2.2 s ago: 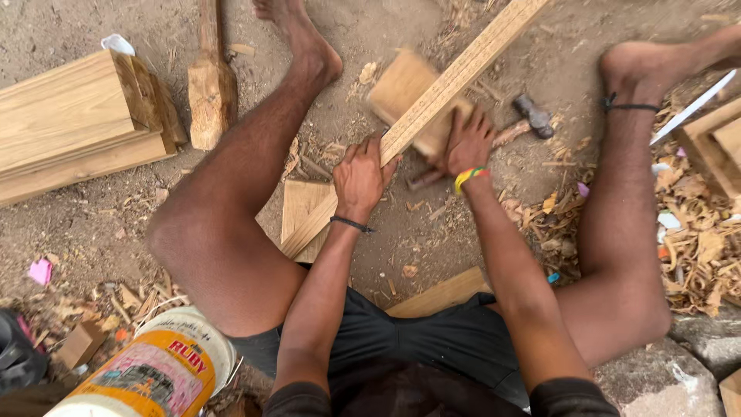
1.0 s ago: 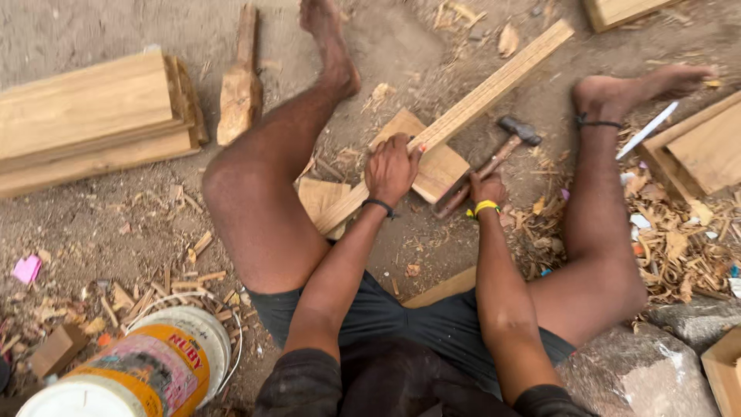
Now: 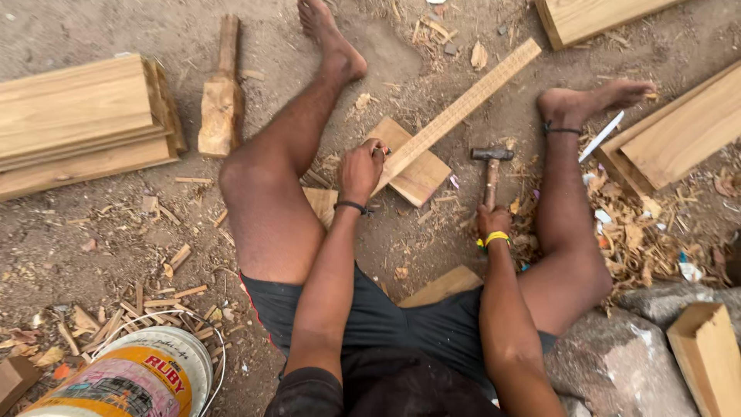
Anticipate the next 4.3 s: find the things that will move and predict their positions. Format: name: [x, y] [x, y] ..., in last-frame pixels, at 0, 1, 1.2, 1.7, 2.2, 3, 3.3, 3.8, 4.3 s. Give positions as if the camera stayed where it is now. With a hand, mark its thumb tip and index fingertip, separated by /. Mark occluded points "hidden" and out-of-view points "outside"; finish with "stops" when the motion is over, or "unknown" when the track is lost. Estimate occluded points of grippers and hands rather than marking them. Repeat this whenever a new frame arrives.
ball-peen hammer with wooden handle: [491, 188] [485, 191] [485, 191] [488, 189] [488, 188] [544, 175] [580, 196] [546, 210] [541, 206]
small metal punch: [377, 152] [459, 199] [460, 184] [399, 152] [391, 153] [400, 152] [404, 144] [406, 133] [420, 136]
left hand: [378, 151]/[380, 147] [457, 206]/[456, 191] [452, 205]/[453, 197] [401, 160]/[400, 150] [396, 160]/[394, 152] [401, 158]/[401, 150] [406, 153]/[404, 145] [409, 138]/[409, 128] [419, 144]/[421, 136]
right hand: [477, 205]/[487, 210] [471, 189]/[467, 204] [464, 188]/[463, 201] [478, 200]/[496, 204] [473, 193]/[481, 200] [513, 195]/[519, 192] [533, 216]/[545, 214] [505, 230]/[513, 225] [499, 230]/[513, 225]

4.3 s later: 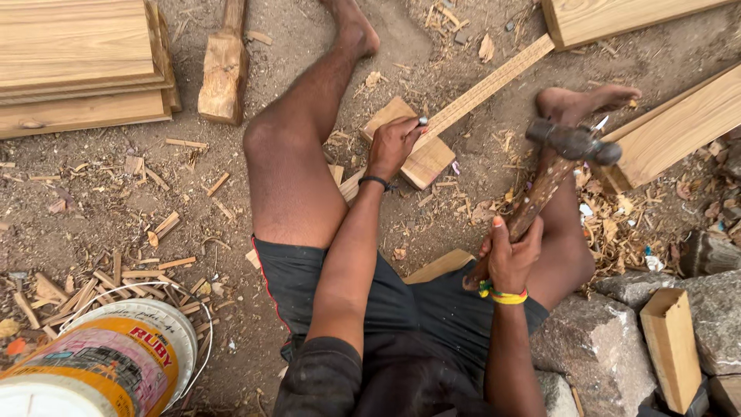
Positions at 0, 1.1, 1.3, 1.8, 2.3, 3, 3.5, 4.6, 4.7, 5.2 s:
ball-peen hammer with wooden handle: [541, 195] [488, 189] [547, 171] [527, 165] [575, 176] [486, 189] [669, 229] [662, 216] [634, 187] [510, 169]
small metal punch: [421, 123] [429, 131] [417, 123] [438, 125] [434, 133] [425, 140] [423, 130] [431, 131] [430, 133] [424, 136]
left hand: [420, 130]/[422, 123] [429, 136]/[431, 124] [421, 131]/[421, 125] [436, 133]/[436, 126] [433, 139]/[436, 134] [424, 143]/[427, 135] [422, 136]/[423, 125] [428, 138]/[431, 128] [426, 139]/[430, 129] [422, 142]/[423, 134]
right hand: [497, 217]/[510, 213] [474, 211]/[488, 206] [509, 202]/[519, 202] [495, 189]/[514, 193] [519, 204]/[530, 198] [471, 218]/[479, 215] [592, 228]/[609, 210] [609, 213]/[620, 200] [553, 199]/[552, 192] [479, 204]/[489, 199]

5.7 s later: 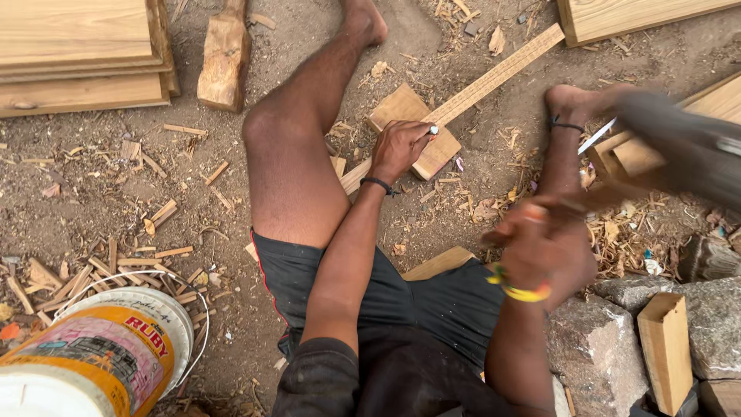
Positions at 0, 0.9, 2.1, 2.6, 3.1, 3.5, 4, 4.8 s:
ball-peen hammer with wooden handle: [614, 195] [647, 239] [511, 166] [505, 178] [509, 154] [471, 183] [485, 181] [552, 155]
small metal punch: [432, 131] [417, 120] [421, 123] [416, 120] [428, 119] [416, 120] [407, 114] [410, 115]
left hand: [428, 137]/[433, 130] [415, 127]/[418, 116] [418, 130]/[420, 121] [415, 127]/[417, 120] [421, 132]/[423, 121] [413, 123]/[415, 114] stops
right hand: [523, 213]/[537, 205] [593, 231]/[604, 215] [479, 182]/[496, 178] [480, 204]/[490, 203] [475, 186]/[492, 188] [458, 210]/[468, 213] [463, 209]/[468, 216] [479, 183]/[491, 176]

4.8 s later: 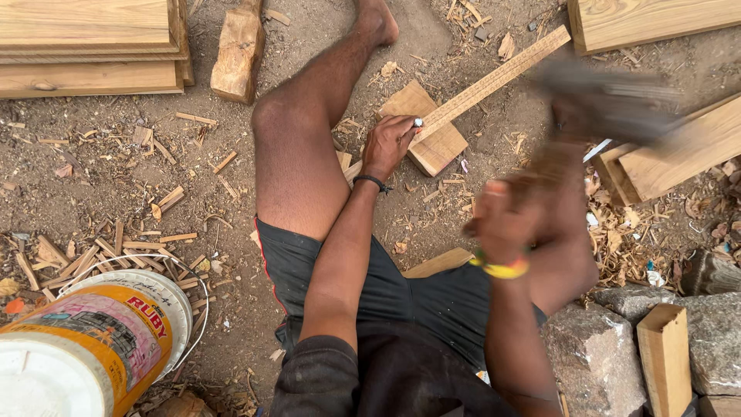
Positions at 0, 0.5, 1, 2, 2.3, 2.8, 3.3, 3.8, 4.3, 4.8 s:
ball-peen hammer with wooden handle: [553, 164] [553, 169] [529, 171] [499, 177] [483, 185] [638, 229] [457, 174] [543, 166] [560, 156] [536, 170]
right hand: [482, 189]/[494, 183] [498, 203]/[504, 200] [487, 196]/[495, 201] [462, 207]/[480, 203] [469, 218]/[482, 217] [607, 221]/[599, 216] [453, 203]/[465, 205] [497, 202]/[500, 202] [501, 187]/[516, 179] [488, 203]/[495, 195]

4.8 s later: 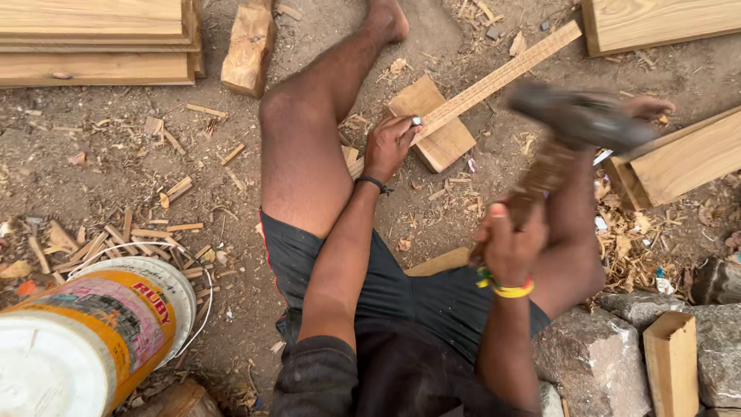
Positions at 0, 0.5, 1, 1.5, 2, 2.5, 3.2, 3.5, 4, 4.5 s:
long wooden plank with patterned edge: [456, 107] [456, 107] [456, 107] [456, 107] [456, 107] [456, 107] [425, 100] [396, 110] [384, 14] [641, 40]
ball-peen hammer with wooden handle: [544, 174] [456, 172] [574, 195] [504, 173] [481, 203] [481, 190] stops
small metal punch: [415, 123] [418, 131] [418, 129] [425, 126] [411, 117] [493, 218] [513, 250] [527, 270] [650, 258] [731, 57]
left hand: [415, 130]/[416, 120] [417, 137]/[419, 127] [420, 133]/[420, 128] [421, 133]/[423, 125] [420, 125]/[417, 121] [483, 233]/[500, 212] [291, 194]/[269, 182] [303, 184]/[271, 168] outside [738, 40]/outside
right hand: [495, 205]/[502, 198] [456, 201]/[470, 196] [515, 224]/[519, 220] [477, 196]/[489, 193] [482, 215]/[504, 210] [485, 213]/[479, 208] [507, 242]/[498, 248] [524, 258]/[512, 269] [661, 244]/[629, 238] [735, 32]/[711, 19]

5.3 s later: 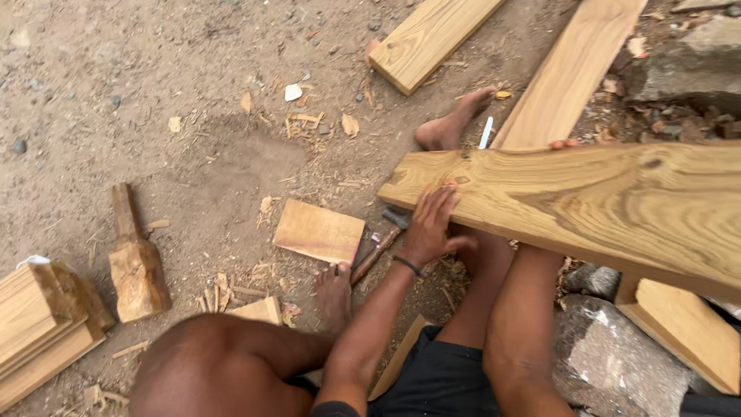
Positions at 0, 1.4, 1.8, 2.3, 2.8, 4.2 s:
long wooden plank with patterned edge: [591, 199] [278, 288] [320, 230] [282, 312] [328, 310] [328, 310]
ball-peen hammer with wooden handle: [379, 249] [379, 249] [379, 249] [379, 249] [379, 249] [409, 323]
small metal punch: hidden [479, 240] [480, 296] [463, 309] [450, 308] hidden
left hand: [470, 237]/[458, 191] [259, 363]/[235, 349] [247, 391]/[241, 381] outside outside [335, 278]/[335, 265]
right hand: [596, 172]/[574, 144] [469, 238]/[464, 244] [468, 296]/[463, 296] [452, 311]/[452, 311] [442, 304]/[430, 298] [528, 171]/[523, 174]

